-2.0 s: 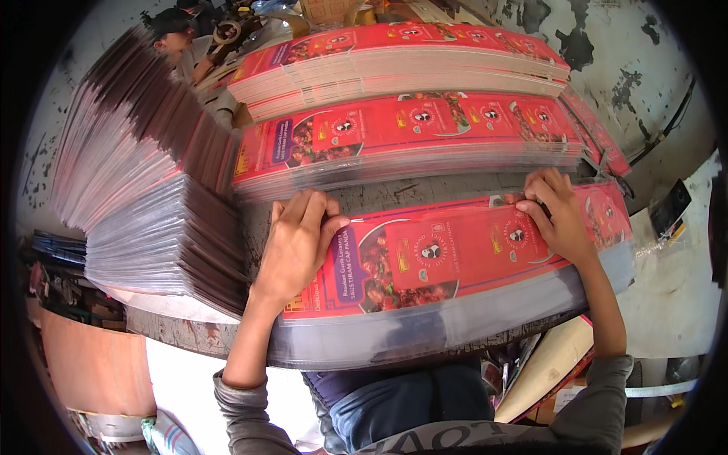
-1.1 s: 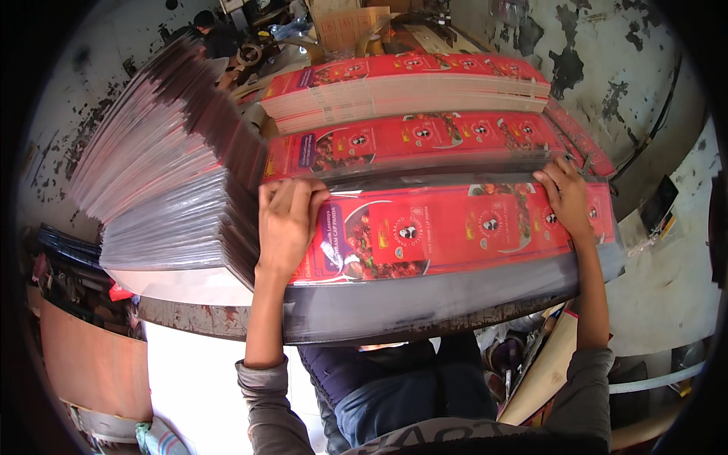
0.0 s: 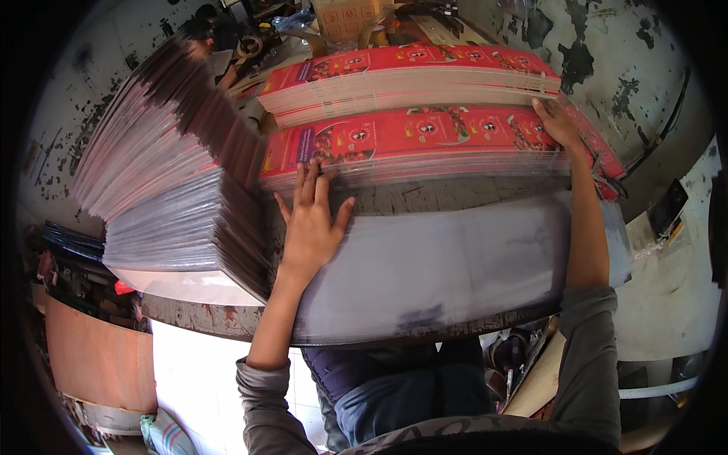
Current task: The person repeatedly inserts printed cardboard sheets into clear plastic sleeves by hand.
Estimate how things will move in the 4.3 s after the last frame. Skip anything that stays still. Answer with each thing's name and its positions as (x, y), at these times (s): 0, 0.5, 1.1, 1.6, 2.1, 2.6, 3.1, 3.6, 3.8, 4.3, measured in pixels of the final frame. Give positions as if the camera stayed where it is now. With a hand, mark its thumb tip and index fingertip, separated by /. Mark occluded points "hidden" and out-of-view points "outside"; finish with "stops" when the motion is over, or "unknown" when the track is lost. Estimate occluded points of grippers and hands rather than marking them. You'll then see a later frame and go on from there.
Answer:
red printed cardboard sheet: (404, 56) (404, 56) (403, 56) (458, 107) (462, 153) (462, 154) (463, 150) (484, 118) (479, 124) outside
left hand: (347, 200)/(327, 172) (347, 200)/(332, 175) (349, 201)/(333, 184) (275, 166)/(276, 149) (282, 176)/(288, 155) (282, 178)/(290, 161) (284, 178)/(291, 160) (354, 282)/(326, 224) (356, 275)/(335, 228) (335, 251)/(335, 230)
right hand: (535, 98)/(541, 101) (467, 82)/(473, 57) (490, 80)/(482, 57) (564, 131)/(552, 97) (513, 175)/(509, 133) (515, 175)/(508, 134) unknown

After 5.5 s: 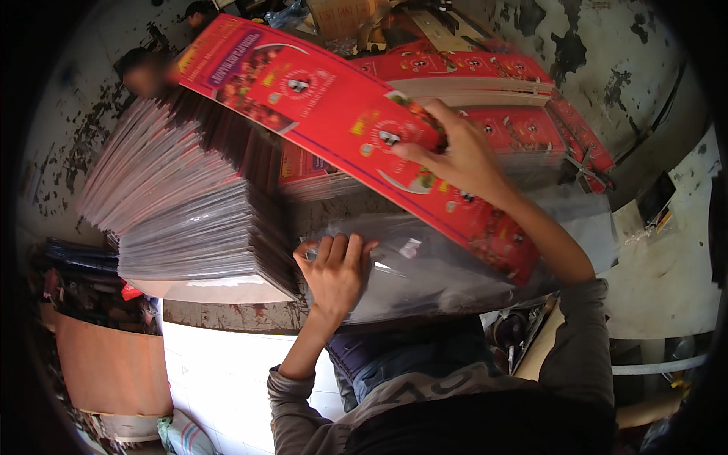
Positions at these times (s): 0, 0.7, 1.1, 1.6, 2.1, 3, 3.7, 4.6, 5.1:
red printed cardboard sheet: (347, 111) (469, 173) (461, 177) (439, 179) (472, 174) (467, 194) (450, 207) (453, 218) (453, 223)
clear plastic sleeve: (455, 256) (441, 236) (429, 239) (422, 245) (427, 239) (433, 249) (453, 241) (455, 246) (455, 248)
left hand: (369, 238)/(353, 243) (344, 215)/(330, 211) (345, 205)/(319, 192) (337, 199)/(319, 205) (332, 197)/(318, 205) (316, 199)/(305, 206) (387, 264)/(367, 204) (378, 257)/(369, 210) (375, 246)/(364, 207)
right hand: (394, 156)/(413, 105) (508, 173)/(528, 155) (504, 178)/(510, 157) (424, 160)/(440, 146) (458, 159)/(469, 137) (448, 182)/(465, 165) (519, 215)/(521, 166) (517, 214)/(523, 172) (520, 206)/(527, 179)

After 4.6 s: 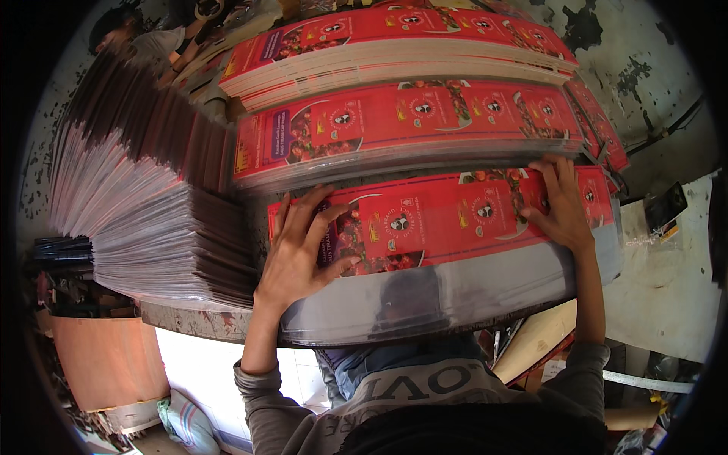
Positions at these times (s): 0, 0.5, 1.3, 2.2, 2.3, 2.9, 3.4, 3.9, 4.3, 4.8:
red printed cardboard sheet: (446, 217) (443, 226) (447, 247) (449, 253) (451, 255) (447, 260) (450, 282) (401, 120) (390, 118) (390, 118)
clear plastic sleeve: (446, 253) (444, 256) (446, 269) (450, 261) (451, 262) (447, 265) (450, 284) (401, 125) (390, 123) (390, 123)
left hand: (354, 259)/(343, 206) (350, 247)/(336, 202) (343, 237)/(331, 211) (320, 258)/(297, 232) (320, 256)/(298, 233) (303, 241)/(293, 238) (300, 237)/(288, 239) (341, 153)/(319, 107) (361, 179)/(354, 129) (354, 174)/(341, 127)
right hand: (522, 212)/(535, 163) (526, 202)/(539, 173) (538, 196)/(548, 178) (551, 216)/(569, 184) (551, 216)/(570, 185) (557, 204)/(572, 193) (568, 182)/(576, 182) (507, 67)/(515, 67) (552, 72)/(562, 81) (544, 88)/(551, 76)

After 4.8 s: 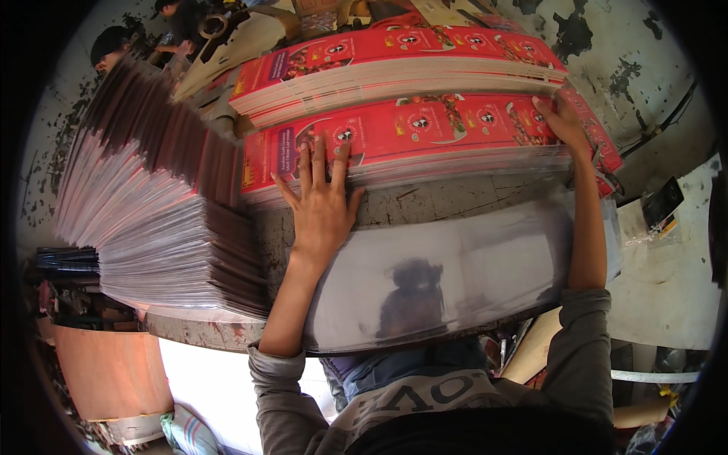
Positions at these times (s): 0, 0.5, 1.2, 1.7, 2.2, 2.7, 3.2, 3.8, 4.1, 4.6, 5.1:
red printed cardboard sheet: (387, 42) (387, 42) (387, 42) (389, 49) (388, 49) (403, 81) (426, 136) (438, 140) (441, 139) (375, 135) (407, 132)
right hand: (533, 96)/(539, 85) (493, 85)/(500, 61) (500, 73)/(494, 49) (513, 79)/(502, 55) (502, 79)/(497, 46) (573, 100)/(571, 58) (533, 149)/(540, 101) (537, 142)/(538, 99) (539, 143)/(540, 99) (491, 203)/(497, 111) (519, 121)/(531, 108)

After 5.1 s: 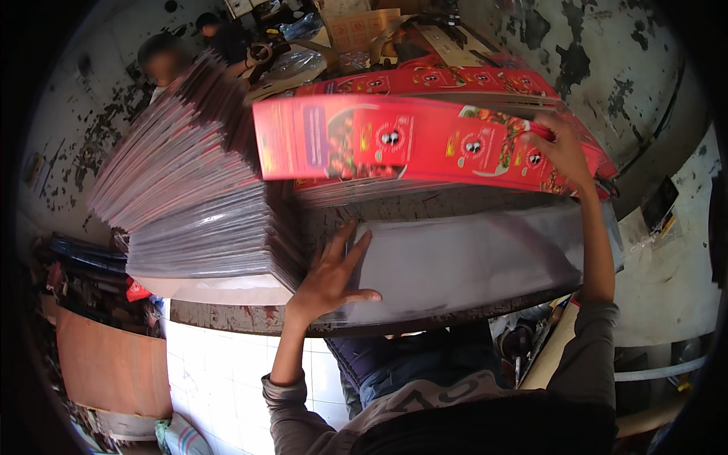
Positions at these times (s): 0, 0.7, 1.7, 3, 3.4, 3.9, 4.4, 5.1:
red printed cardboard sheet: (435, 142) (365, 43) (369, 93) (461, 223) (469, 217) (488, 217) (471, 227) (460, 222)
clear plastic sleeve: (464, 266) (466, 263) (463, 267) (445, 263) (442, 263) (446, 260) (473, 252) (464, 257)
left hand: (378, 293)/(363, 239) (383, 241)/(373, 231) (388, 244)/(374, 237) (354, 234)/(311, 214) (343, 234)/(316, 217) (337, 232)/(320, 223) (381, 251)/(368, 207) (369, 247)/(347, 203)
right hand: (520, 136)/(531, 127) (417, 42)/(420, 61) (469, 134)/(475, 141) (440, 200)/(452, 184) (424, 195)/(426, 171) (442, 206)/(434, 178) (457, 247)/(446, 195) (559, 213)/(565, 177)

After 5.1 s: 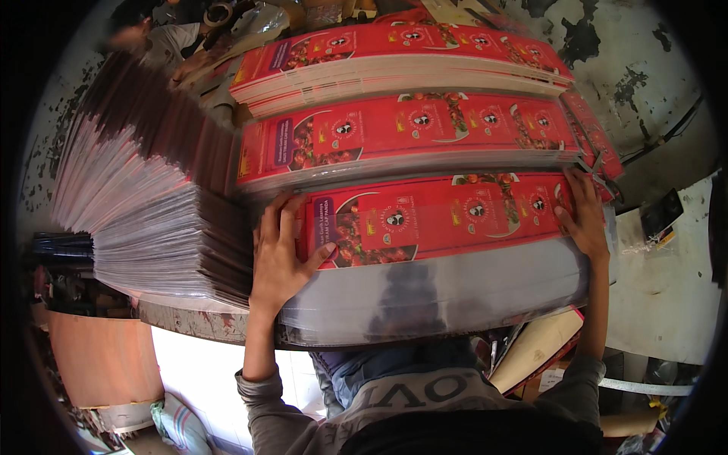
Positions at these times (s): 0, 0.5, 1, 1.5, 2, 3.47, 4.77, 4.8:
red printed cardboard sheet: (439, 214) (440, 224) (441, 233) (443, 243) (447, 254) (446, 173) (392, 120) (391, 119)
clear plastic sleeve: (441, 255) (440, 259) (441, 263) (443, 264) (447, 265) (445, 178) (392, 124) (391, 123)
left hand: (329, 246)/(301, 194) (325, 242)/(300, 197) (322, 238)/(296, 196) (321, 239)/(305, 211) (330, 242)/(305, 215) (241, 148)/(223, 159) (347, 178)/(328, 145) (346, 177)/(328, 145)
right hand: (556, 210)/(568, 170) (564, 205)/(572, 177) (568, 199)/(576, 181) (570, 199)/(577, 193) (568, 200)/(577, 195) (605, 116)/(609, 117) (422, 143)/(439, 120) (422, 143)/(440, 120)

